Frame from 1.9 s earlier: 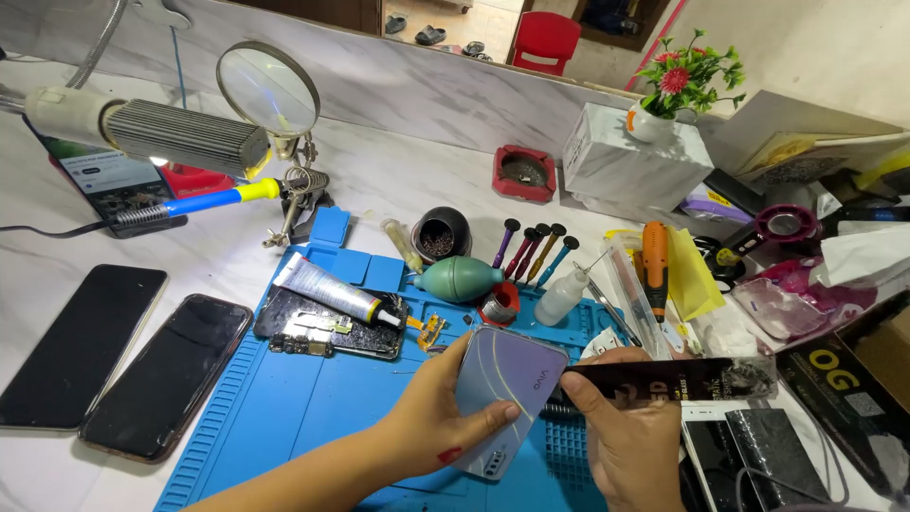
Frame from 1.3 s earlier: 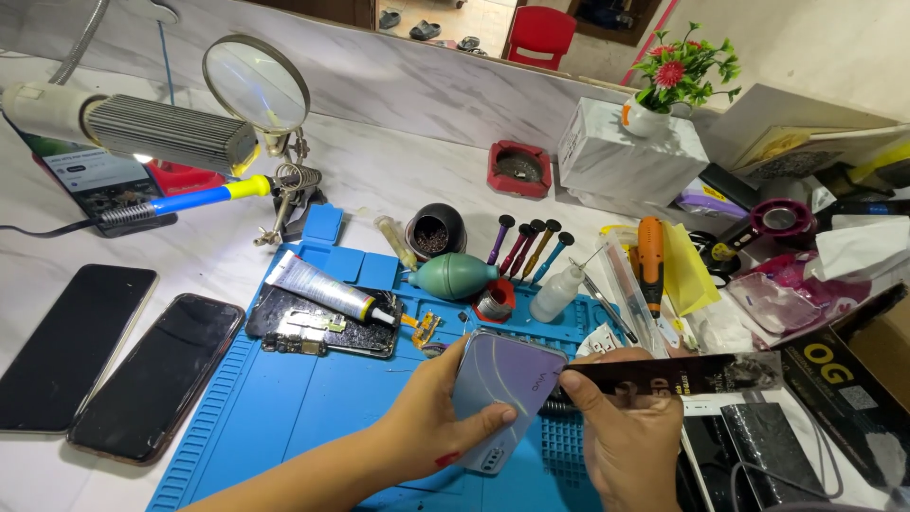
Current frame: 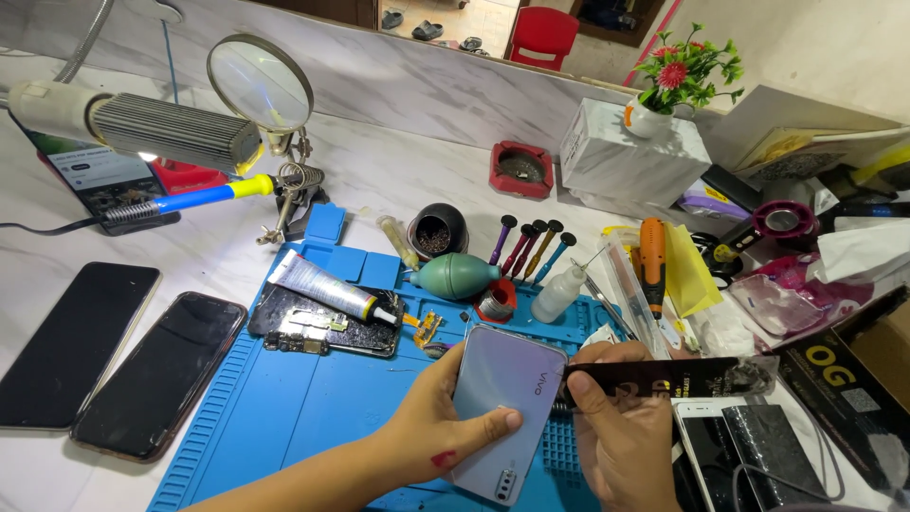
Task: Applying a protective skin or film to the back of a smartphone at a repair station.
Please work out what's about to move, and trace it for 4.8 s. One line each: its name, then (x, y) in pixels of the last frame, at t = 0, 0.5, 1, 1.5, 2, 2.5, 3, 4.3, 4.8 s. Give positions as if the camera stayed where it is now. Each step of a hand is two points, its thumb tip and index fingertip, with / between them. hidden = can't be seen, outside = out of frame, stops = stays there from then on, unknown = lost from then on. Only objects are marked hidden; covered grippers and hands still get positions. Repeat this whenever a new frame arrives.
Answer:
light blue Vivo smartphone: (503, 412) (505, 414) (504, 416) (507, 405) (508, 409) (505, 411) (505, 408) (483, 413) (480, 416)
black printed plastic film strip: (671, 380) (675, 384) (684, 393) (699, 424) (699, 426) (690, 430) (691, 406) (646, 427) (603, 458)
left hand: (519, 415)/(510, 355) (519, 421)/(518, 360) (519, 421)/(518, 360) (522, 412)/(520, 360) (524, 413)/(521, 362) (521, 417)/(517, 359) (523, 414)/(521, 362) (484, 380)/(499, 348) (501, 397)/(503, 352)
right hand: (575, 376)/(600, 369) (581, 379)/(606, 373) (584, 379)/(609, 377) (581, 379)/(616, 391) (585, 380)/(622, 391) (582, 382)/(613, 386) (583, 379)/(617, 376) (530, 406)/(543, 400) (518, 415)/(534, 408)

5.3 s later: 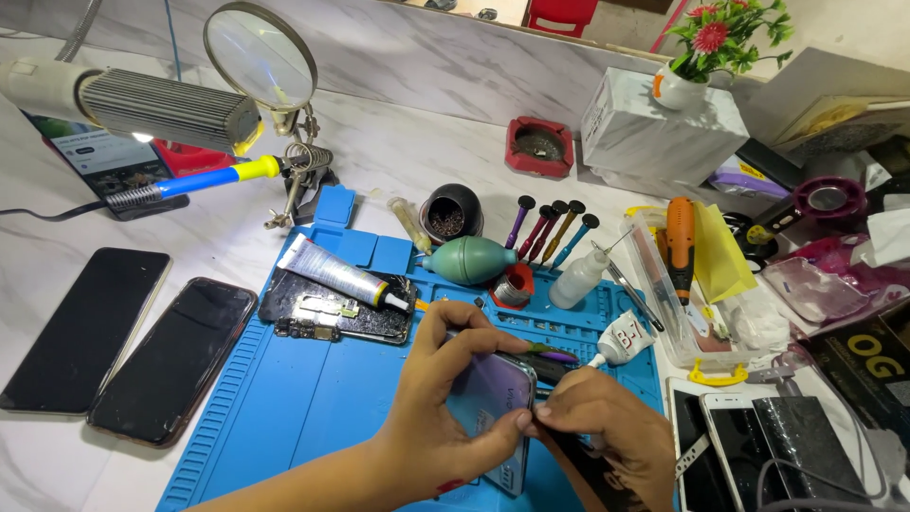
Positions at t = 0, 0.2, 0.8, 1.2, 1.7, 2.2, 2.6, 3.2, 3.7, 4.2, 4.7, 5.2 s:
light blue Vivo smartphone: (492, 417) (492, 420) (506, 416) stops
black printed plastic film strip: (594, 475) (614, 471) (667, 460) (671, 456) (669, 454) (671, 456) (645, 478) (638, 480) (613, 462) (628, 466) (617, 441) (639, 474)
left hand: (526, 410)/(523, 348) (524, 422)/(532, 352) (536, 433)/(538, 356) (538, 432)/(535, 358) (536, 431)/(536, 361) (538, 427)/(535, 363) (535, 431)/(536, 366) (536, 435)/(537, 371) (538, 430)/(531, 359) (533, 426)/(533, 360) (532, 432)/(532, 360) (529, 445)/(532, 370)
right hand: (525, 427)/(536, 415) (523, 426)/(541, 424) (533, 422)/(560, 412) (535, 418)/(562, 408) (534, 416)/(566, 408) (535, 416)/(566, 405) (524, 418)/(548, 412) (550, 422)/(555, 418) (550, 405)/(562, 406) (549, 408)/(562, 414) (555, 410)/(563, 405) (552, 423)/(567, 420)

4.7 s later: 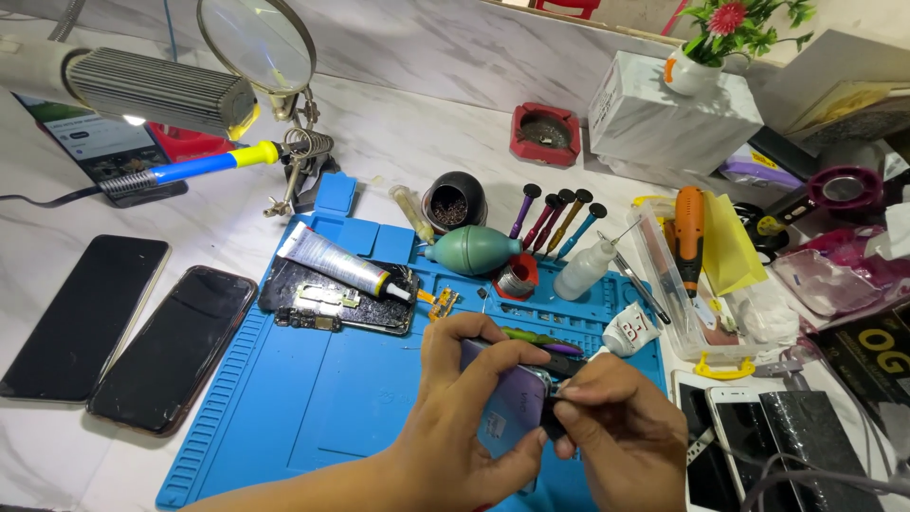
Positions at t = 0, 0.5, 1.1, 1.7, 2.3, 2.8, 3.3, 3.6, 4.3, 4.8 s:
light blue Vivo smartphone: (509, 414) (512, 417) (521, 416) (527, 416) (524, 415) (520, 406) (525, 431) (518, 437) (503, 431) (502, 430)
black printed plastic film strip: (626, 438) (648, 472) (704, 447) (687, 470) (661, 483) (656, 479) (645, 484) (631, 478) (595, 480) (621, 472)
left hand: (539, 428)/(539, 354) (535, 441)/(539, 364) (557, 439)/(558, 371) (551, 427)/(556, 368) (549, 419)/(552, 388) (547, 412)/(552, 378) (562, 430)/(546, 362) (543, 440)/(539, 384) (528, 452)/(538, 389) (535, 442)/(539, 386)
right hand: (562, 405)/(570, 400) (558, 418)/(575, 416) (572, 426)/(576, 394) (572, 410)/(585, 408) (590, 430)/(584, 428) (561, 410)/(581, 415) (556, 423)/(573, 420) (545, 427)/(566, 430) (547, 430)/(581, 446) (543, 431)/(557, 427)

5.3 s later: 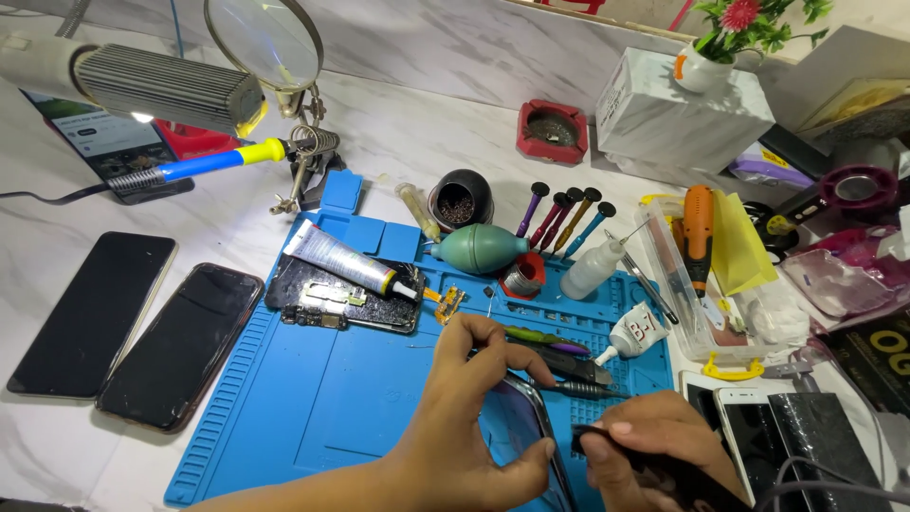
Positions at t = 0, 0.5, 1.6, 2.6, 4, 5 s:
light blue Vivo smartphone: (515, 431) (515, 439) (509, 442) (516, 444) (488, 410) (502, 411)
black printed plastic film strip: (665, 474) (614, 486) (609, 482) (598, 484) hidden (538, 495)
left hand: (548, 442)/(548, 381) (557, 447)/(551, 392) (545, 444)/(545, 396) (551, 433)/(547, 400) (518, 416)/(509, 355) (536, 436)/(537, 397)
right hand: (587, 433)/(612, 431) (565, 460)/(587, 439) (591, 468)/(586, 442) (590, 499)/(590, 451) (594, 397)/(586, 392) (801, 343)/(801, 327)

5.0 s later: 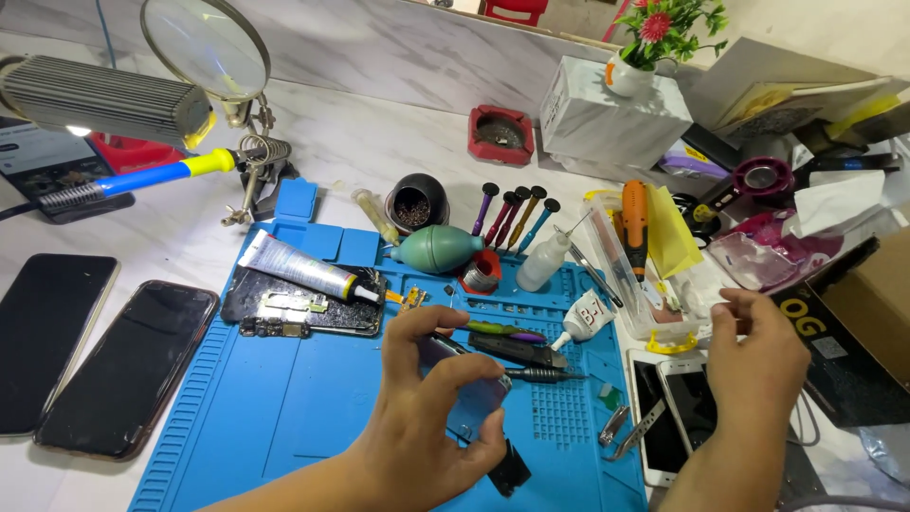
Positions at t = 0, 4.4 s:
light blue Vivo smartphone: (464, 391) (445, 362)
orange and black rotary tool: (634, 228) (545, 458)
left hand: (496, 411)/(495, 374) (471, 369)/(475, 308)
right hand: (722, 313)/(722, 298) (594, 492)/(560, 430)

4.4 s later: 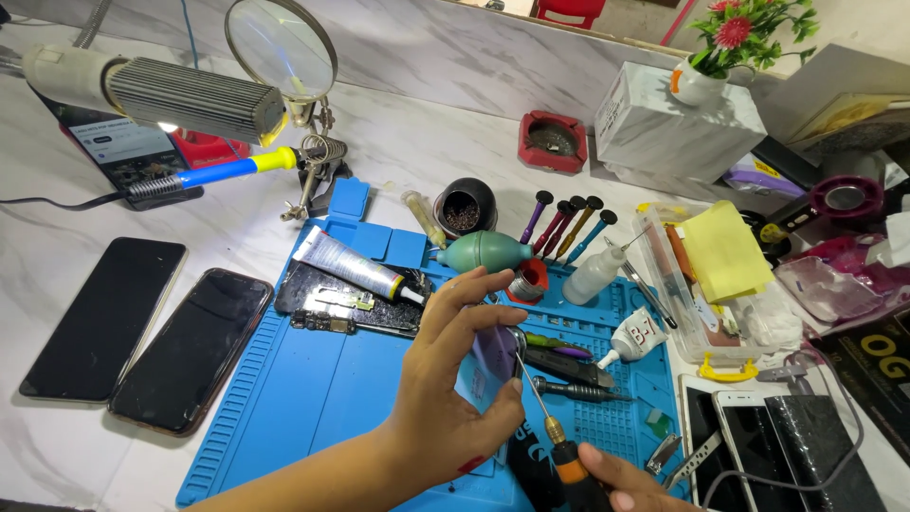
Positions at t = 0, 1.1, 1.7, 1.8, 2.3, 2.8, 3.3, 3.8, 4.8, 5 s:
light blue Vivo smartphone: (485, 377) (486, 378) (495, 375) (487, 367) (496, 337) (575, 315) (505, 391) (428, 323) (451, 326) (448, 327)
black printed plastic film strip: (532, 465) (532, 465) (532, 465) (532, 465) (532, 465) (532, 465) (532, 465) (521, 438) (518, 437) (573, 428)
orange and black rotary tool: (580, 484) (880, 494) (733, 260) (714, 266) (723, 279) stops
left hand: (510, 386)/(519, 324) (511, 375)/(519, 314) (527, 376)/(522, 312) (525, 374)/(516, 310) (459, 291)/(431, 265) (492, 307)/(488, 312) (501, 323)/(564, 381) (364, 252)/(432, 243) (398, 267)/(446, 235) (390, 265)/(443, 238)
right hand: outside/(596, 454) outside/(878, 456) (736, 290)/(753, 264) (728, 301)/(738, 272) (588, 433)/(552, 328) (672, 312)/(646, 296) (581, 326)/(561, 308) (510, 476)/(533, 408) (509, 456)/(510, 423) (535, 389)/(552, 386)

